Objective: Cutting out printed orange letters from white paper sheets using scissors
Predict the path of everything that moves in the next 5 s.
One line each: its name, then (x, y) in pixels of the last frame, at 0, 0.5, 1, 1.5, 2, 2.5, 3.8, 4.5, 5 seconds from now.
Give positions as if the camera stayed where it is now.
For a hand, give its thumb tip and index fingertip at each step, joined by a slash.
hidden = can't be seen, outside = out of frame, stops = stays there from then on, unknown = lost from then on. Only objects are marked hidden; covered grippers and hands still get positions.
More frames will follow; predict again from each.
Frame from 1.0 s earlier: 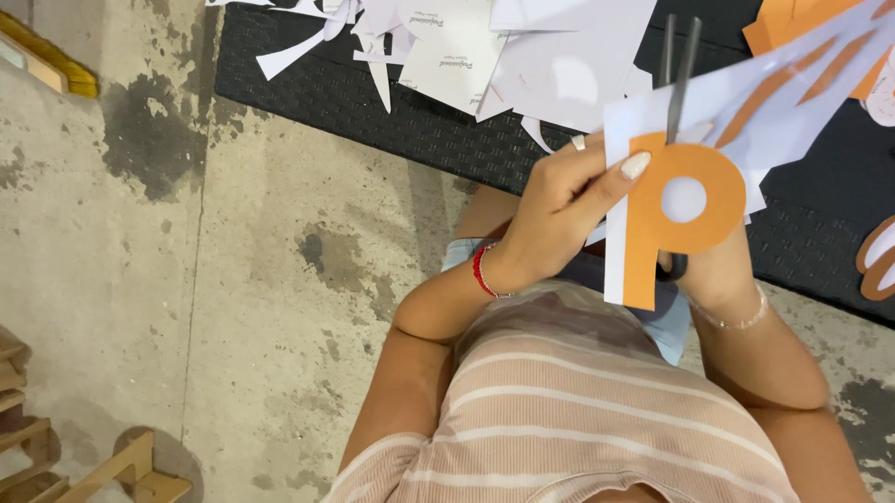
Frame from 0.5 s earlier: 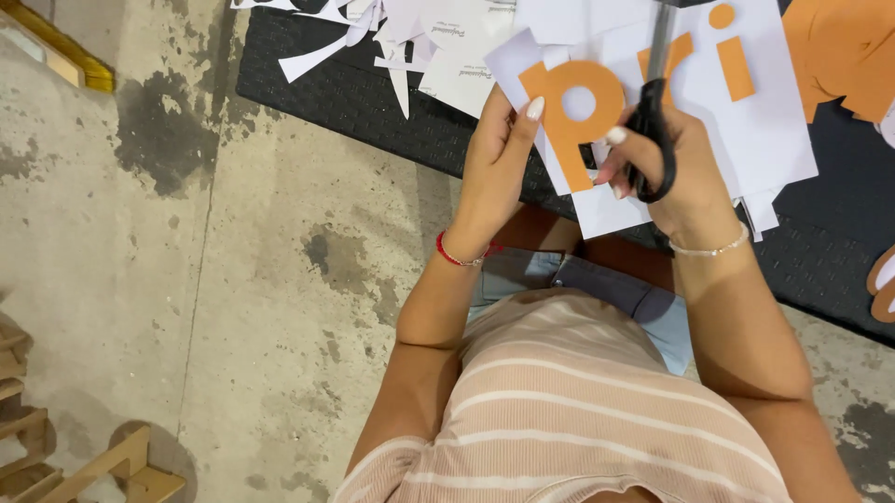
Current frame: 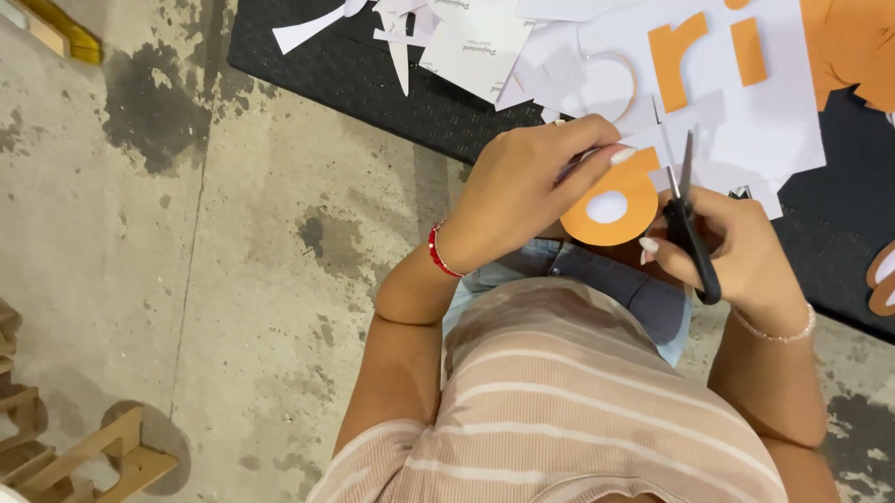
black-handled scissors: (680, 212) (673, 200) (673, 199) (654, 156) (740, 117) (752, 181) (657, 206) (653, 203) (654, 199)
orange paper letter p: (607, 191) (617, 202) (617, 201) (605, 165) (606, 210) (613, 132) (629, 131) stops
left hand: (614, 152)/(599, 166) (623, 164)/(612, 176) (629, 160)/(613, 178) (609, 124)/(596, 144) (593, 155)/(619, 138) (619, 162)/(613, 179) (624, 163)/(610, 189) stops
right hand: (653, 250)/(659, 229) (654, 245)/(685, 243) (658, 240)/(690, 247) (628, 203)/(643, 216) (651, 171)/(685, 156) (684, 207)/(675, 191) (615, 244)/(622, 228) (612, 239)/(623, 235) (611, 235)/(628, 236)

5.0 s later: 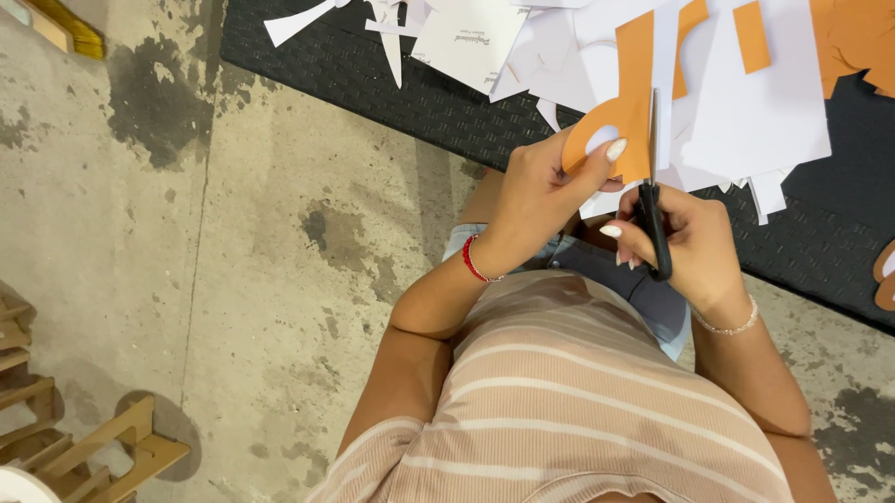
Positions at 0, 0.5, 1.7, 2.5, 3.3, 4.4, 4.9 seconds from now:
black-handled scissors: (650, 187) (652, 189) (654, 197) (644, 198) (654, 197) (688, 152) (795, 158)
orange paper letter p: (621, 116) (620, 113) (616, 164) (606, 144) (622, 193) (601, 143) (636, 180)
left hand: (618, 151)/(599, 178) (614, 150)/(617, 123) (618, 140)/(591, 177) (607, 124)/(590, 158) (620, 165)/(574, 196) (591, 114)/(574, 153) (615, 189)/(611, 175)
right hand: (606, 225)/(624, 226) (607, 229)/(626, 233) (614, 232)/(634, 246) (619, 245)/(616, 245) (632, 259)/(640, 250) (664, 198)/(644, 190) (690, 192)/(727, 170)

